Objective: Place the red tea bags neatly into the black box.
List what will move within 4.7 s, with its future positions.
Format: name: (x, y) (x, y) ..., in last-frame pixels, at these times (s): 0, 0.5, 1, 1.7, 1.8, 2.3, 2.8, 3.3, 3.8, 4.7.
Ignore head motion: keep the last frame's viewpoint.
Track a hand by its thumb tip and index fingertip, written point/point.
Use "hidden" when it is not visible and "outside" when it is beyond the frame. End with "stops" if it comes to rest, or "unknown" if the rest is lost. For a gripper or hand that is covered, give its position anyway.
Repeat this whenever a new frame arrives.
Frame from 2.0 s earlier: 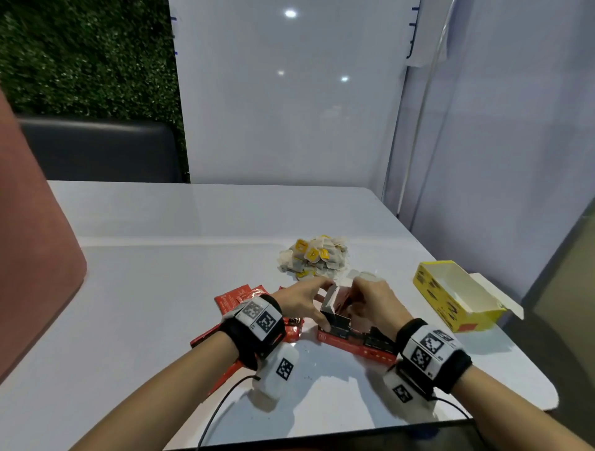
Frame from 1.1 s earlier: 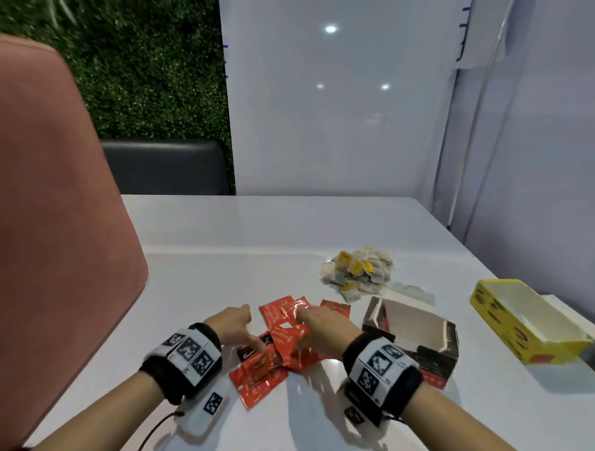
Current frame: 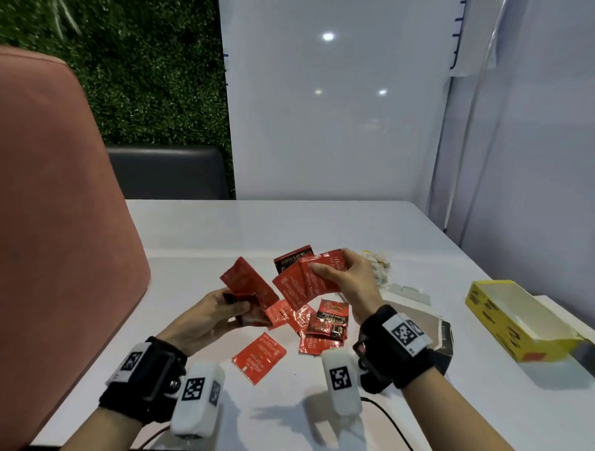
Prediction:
bunch of red tea bags: (284, 281) (294, 298) (297, 289) (296, 290) (288, 299) (285, 301) (318, 274) (315, 281) (310, 318) (300, 299)
left hand: (252, 311)/(263, 299) (276, 314)/(281, 298) (271, 315)/(275, 299) (280, 302)/(278, 300) (275, 309)/(279, 308) (282, 306)/(283, 309) (300, 297)/(307, 295) (297, 304)/(284, 286) (298, 313)/(294, 291) (284, 298)/(307, 304)
right hand: (311, 263)/(321, 259) (307, 267)/(320, 267) (335, 264)/(338, 264) (345, 285)/(342, 271) (349, 289)/(345, 280) (350, 297)/(350, 291) (343, 283)/(341, 277) (392, 265)/(386, 258) (332, 321)/(330, 288) (320, 312)/(314, 313)

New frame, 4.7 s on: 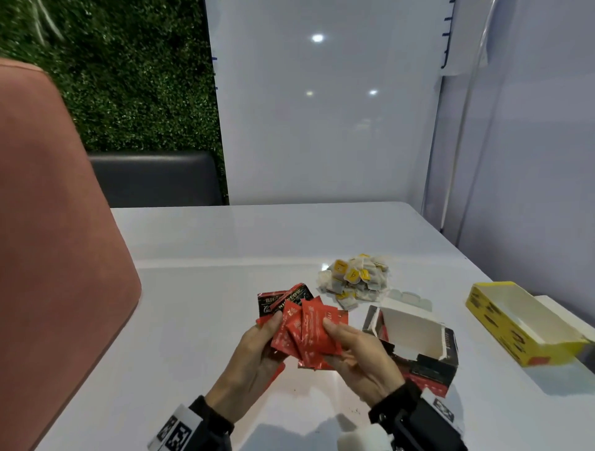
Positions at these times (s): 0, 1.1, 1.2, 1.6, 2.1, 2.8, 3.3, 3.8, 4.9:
bunch of red tea bags: (298, 325) (287, 344) (288, 346) (281, 338) (295, 348) (299, 349) (298, 363) (290, 343) (376, 304)
left hand: (282, 313)/(305, 317) (296, 320)/(318, 334) (284, 299)/(322, 334) (295, 330)/(311, 331) (310, 326)/(324, 328) (323, 342)/(331, 338) (318, 361)/(327, 354) (313, 341)/(317, 334) (383, 330)/(348, 256)
right hand: (319, 325)/(313, 325) (313, 293)/(314, 279) (303, 302)/(306, 290) (334, 301)/(297, 289) (299, 394)/(293, 283) (292, 379)/(303, 288) (309, 400)/(277, 309) (290, 365)/(268, 309) (388, 306)/(371, 290)

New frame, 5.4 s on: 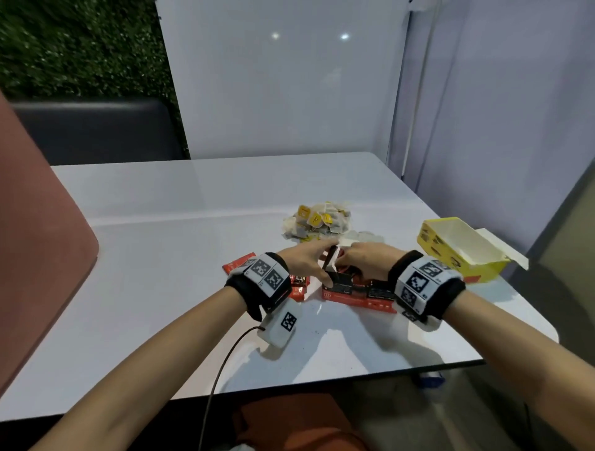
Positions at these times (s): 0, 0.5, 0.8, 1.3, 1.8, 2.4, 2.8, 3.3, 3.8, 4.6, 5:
bunch of red tea bags: (298, 286) (298, 286) (298, 286) (298, 286) (266, 279) (272, 258) (278, 269) (260, 288) (264, 276) (245, 287) (241, 282)
left hand: (330, 288)/(337, 247) (333, 285)/(339, 245) (326, 284)/(335, 238) (229, 286)/(220, 275) (228, 300)/(227, 285) (225, 272)/(241, 270) (215, 274)/(186, 233) (252, 277)/(257, 276) (236, 265)/(251, 265) (233, 282)/(248, 274) (233, 272)/(247, 259)
right hand: (356, 273)/(334, 268) (355, 278)/(354, 265) (343, 272)/(333, 258) (277, 268)/(278, 248) (274, 287)/(276, 270) (294, 251)/(290, 240) (300, 262)/(303, 253) (278, 272)/(284, 264) (285, 258)/(293, 250) (299, 264)/(293, 245) (278, 321)/(248, 289)

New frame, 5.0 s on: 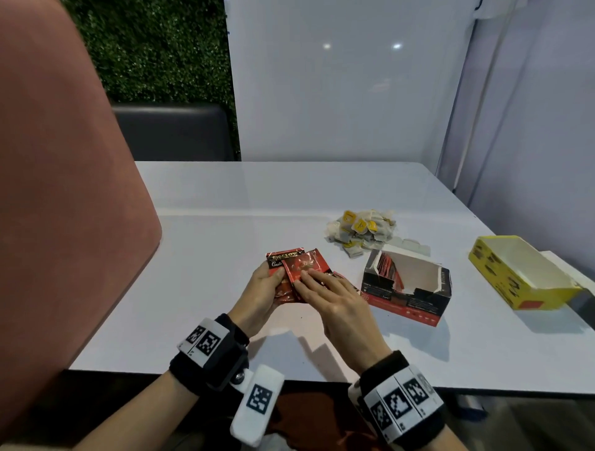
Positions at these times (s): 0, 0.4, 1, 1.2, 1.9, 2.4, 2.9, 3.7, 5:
bunch of red tea bags: (297, 274) (290, 279) (291, 284) (294, 279) (306, 285) (308, 294) (292, 307) (298, 298) (413, 276)
left hand: (281, 267)/(295, 257) (280, 268)/(298, 265) (295, 280)/(300, 284) (293, 276)/(296, 276) (296, 276)/(309, 274) (306, 272)/(322, 279) (303, 294)/(311, 295) (314, 305)/(333, 295) (378, 283)/(388, 246)
right hand: (320, 320)/(295, 284) (326, 288)/(312, 281) (358, 262)/(353, 252) (346, 268)/(353, 257) (314, 284)/(329, 242) (320, 294)/(319, 260) (288, 340)/(276, 257) (293, 324)/(278, 281) (423, 267)/(399, 258)

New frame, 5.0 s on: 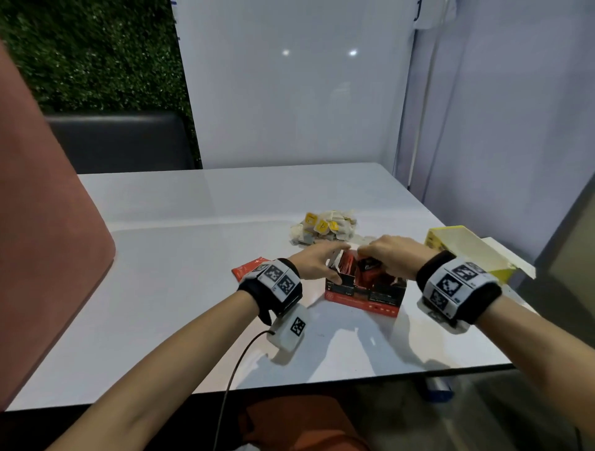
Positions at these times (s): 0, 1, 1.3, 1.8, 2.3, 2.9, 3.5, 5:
black and red tea box: (366, 285) (366, 285) (366, 285) (366, 285) (366, 285) (366, 285) (366, 285) (330, 280)
bunch of red tea bags: (368, 271) (333, 263) (323, 262) (319, 266) stops
pair of red tea bags: (249, 270) (249, 270) (259, 268) (252, 248) (273, 298) (276, 298) (287, 296) (329, 274)
left hand: (339, 280)/(346, 243) (297, 252)/(298, 225) (260, 266)/(240, 252) (257, 262)/(258, 250) (230, 283)/(242, 254) (244, 298)/(239, 295) (293, 309)/(299, 284) (309, 296)/(315, 257)
right hand: (379, 260)/(358, 255) (345, 281)/(328, 262) (334, 281)/(317, 260) (313, 243)/(317, 245) (284, 301)/(289, 278) (324, 286)/(329, 288) (298, 284)/(308, 290) (341, 269)/(312, 256)

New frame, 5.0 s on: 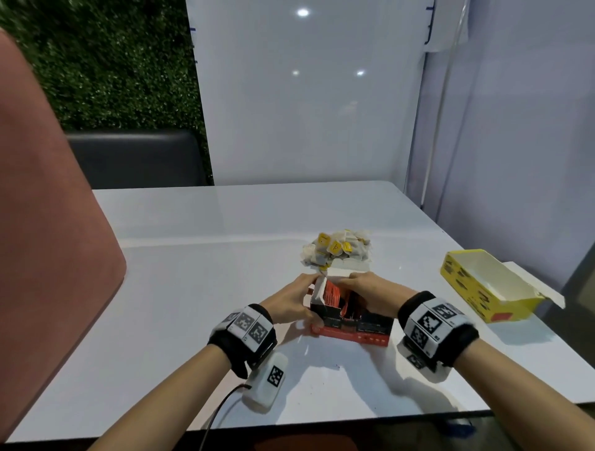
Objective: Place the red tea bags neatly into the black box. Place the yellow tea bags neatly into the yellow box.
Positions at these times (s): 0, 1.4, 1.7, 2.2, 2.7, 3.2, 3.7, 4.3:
black and red tea box: (352, 313) (303, 313) (301, 314) (301, 315) (302, 316) (283, 299) (252, 244) (255, 234)
pair of red tea bags: (347, 301) (311, 309) hidden hidden hidden hidden hidden hidden
left hand: (324, 322)/(329, 280) (279, 333)/(277, 287) (279, 335)/(277, 286) (282, 323)/(285, 279) (281, 325)/(281, 272) (266, 303)/(276, 269) (237, 249)/(242, 226) (335, 285)/(328, 228)
right hand: (357, 294)/(326, 279) (320, 249)/(317, 256) (304, 292)/(290, 280) (311, 313)/(291, 295) (319, 327)/(303, 282) (375, 285)/(366, 264) (368, 245)/(374, 214) (339, 269)/(325, 238)

